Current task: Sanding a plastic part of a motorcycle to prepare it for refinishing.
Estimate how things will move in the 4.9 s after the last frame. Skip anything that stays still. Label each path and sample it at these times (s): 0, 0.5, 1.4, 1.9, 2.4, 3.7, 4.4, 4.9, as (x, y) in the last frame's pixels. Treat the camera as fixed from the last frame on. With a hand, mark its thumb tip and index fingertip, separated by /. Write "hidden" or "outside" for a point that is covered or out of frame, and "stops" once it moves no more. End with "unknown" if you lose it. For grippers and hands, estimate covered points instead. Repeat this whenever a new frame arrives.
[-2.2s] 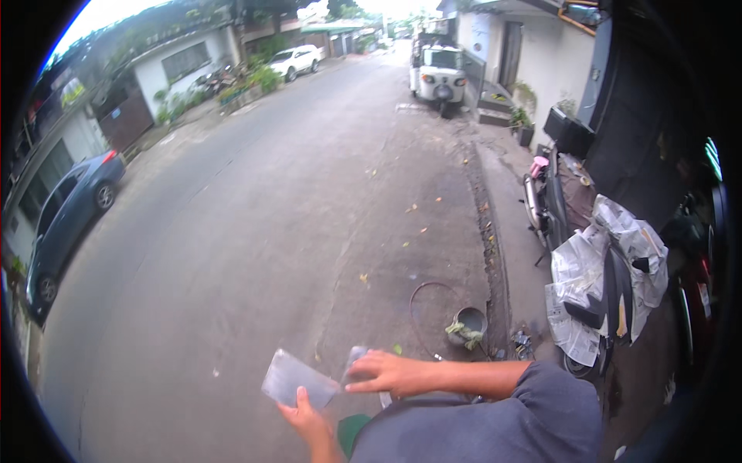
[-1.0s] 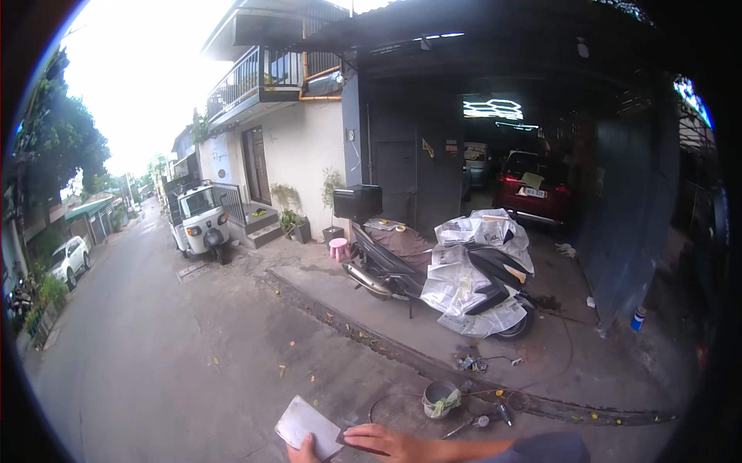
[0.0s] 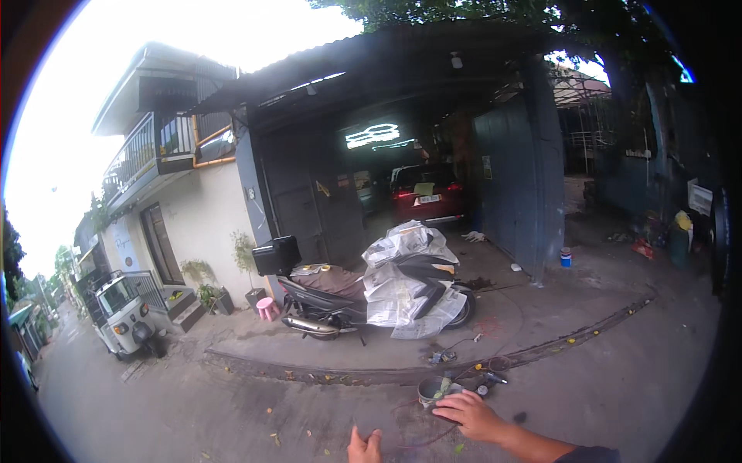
dark metal putty spreader: (446, 399) outside hidden hidden hidden hidden hidden hidden
left hand: (375, 434)/(358, 422) outside/(391, 458) unknown
right hand: (458, 422)/(434, 415) outside unknown

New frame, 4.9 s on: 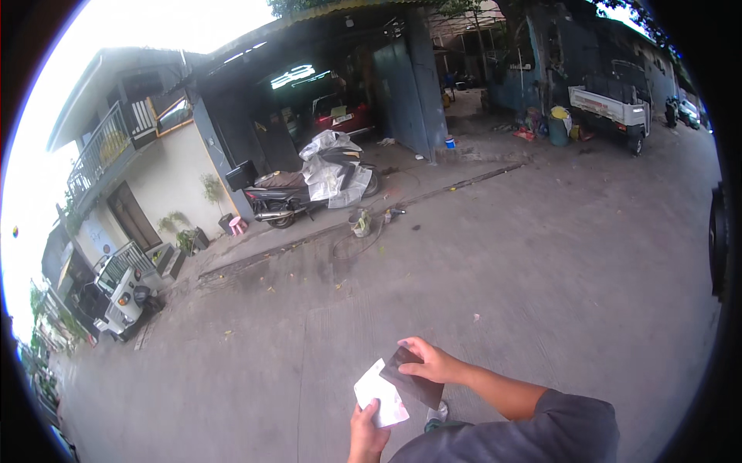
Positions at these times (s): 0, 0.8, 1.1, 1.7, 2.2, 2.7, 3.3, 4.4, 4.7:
light silver metal putty spreader: (380, 394) (356, 424) (353, 420) (375, 377) (374, 329) (370, 310) (296, 315) (198, 317) (172, 328)
dark metal putty spreader: (413, 376) (428, 395) (398, 439) (420, 356) (430, 342) (441, 306) (339, 320) (220, 297) hidden
left hand: (373, 401)/(374, 390) (352, 434)/(347, 419) (349, 427)/(348, 417) (371, 382)/(365, 372) (371, 329)/(365, 324) (365, 317)/(356, 311) (295, 321)/(292, 320) (196, 317)/(196, 320) (168, 328)/(170, 331)
right hand: (401, 368)/(399, 346) (426, 398)/(428, 373) (409, 450)/(395, 440) (422, 376)/(399, 369) (437, 359)/(416, 350) (443, 324)/(422, 315) (349, 338)/(328, 331) (212, 300)/(211, 302) (230, 310)/(231, 306)

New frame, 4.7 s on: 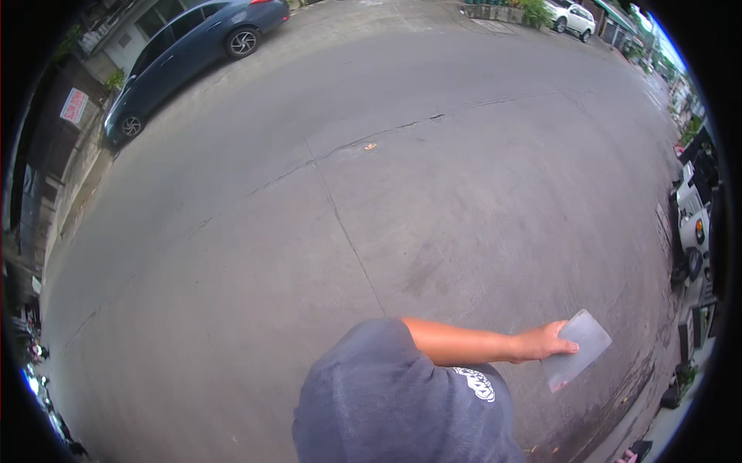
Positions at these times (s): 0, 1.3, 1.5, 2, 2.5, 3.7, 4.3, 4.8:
light silver metal putty spreader: (575, 350) (667, 207) (671, 229) (679, 239) (681, 234) (682, 232) (683, 264) (677, 286)
dark metal putty spreader: hidden hidden hidden hidden (677, 237) (674, 228) (676, 249) (674, 273)
left hand: (577, 346)/(581, 335) (666, 204)/(665, 207) (671, 226)/(671, 230) (678, 235)/(678, 243) (682, 230)/(681, 236) (683, 227)/(683, 236) (685, 261)/(683, 268) (679, 283)/(677, 290)
right hand: (537, 422)/(544, 425) (592, 305)/(589, 313) (595, 296)/(592, 305) (646, 290)/(645, 297) (673, 234)/(678, 238) (669, 225)/(678, 227) (674, 244)/(677, 254) (669, 263)/(678, 270)

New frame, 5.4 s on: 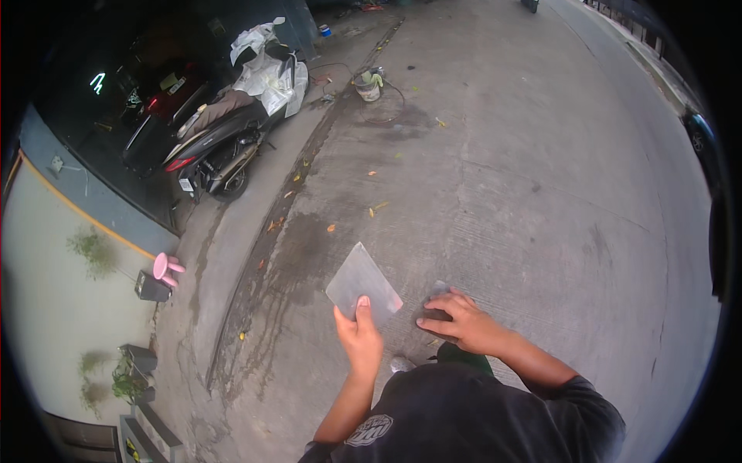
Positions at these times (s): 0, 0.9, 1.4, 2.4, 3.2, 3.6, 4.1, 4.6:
light silver metal putty spreader: (363, 286) (339, 94) (308, 69) (287, 58) (297, 94) (295, 100) stops
dark metal putty spreader: (438, 310) (384, 97) (351, 66) (315, 35) (294, 58) (290, 62) (277, 59) (277, 58)
left hand: (362, 298)/(353, 289) (339, 94)/(329, 97) (305, 69)/(301, 72) (285, 56)/(283, 61) (297, 93)/(297, 95) (295, 99)/(294, 101) stops
right hand: (448, 333)/(420, 326) (388, 112)/(371, 101) (355, 66)/(355, 61) (318, 32)/(316, 35) (303, 50)/(291, 54) (293, 61)/(289, 61) (277, 64)/(276, 59) (276, 62)/(275, 58)

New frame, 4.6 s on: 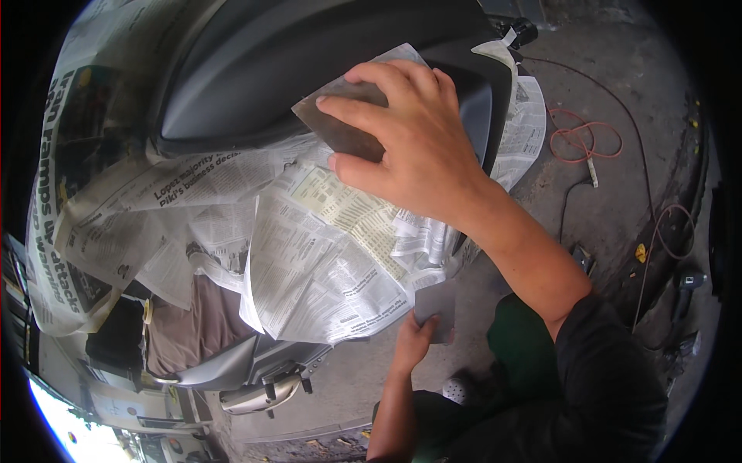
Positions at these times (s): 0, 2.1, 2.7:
dark metal putty spreader: (357, 108) (361, 102) (396, 140)
right hand: (346, 161)/(337, 115) (347, 161)/(336, 115) (391, 201)/(380, 150)

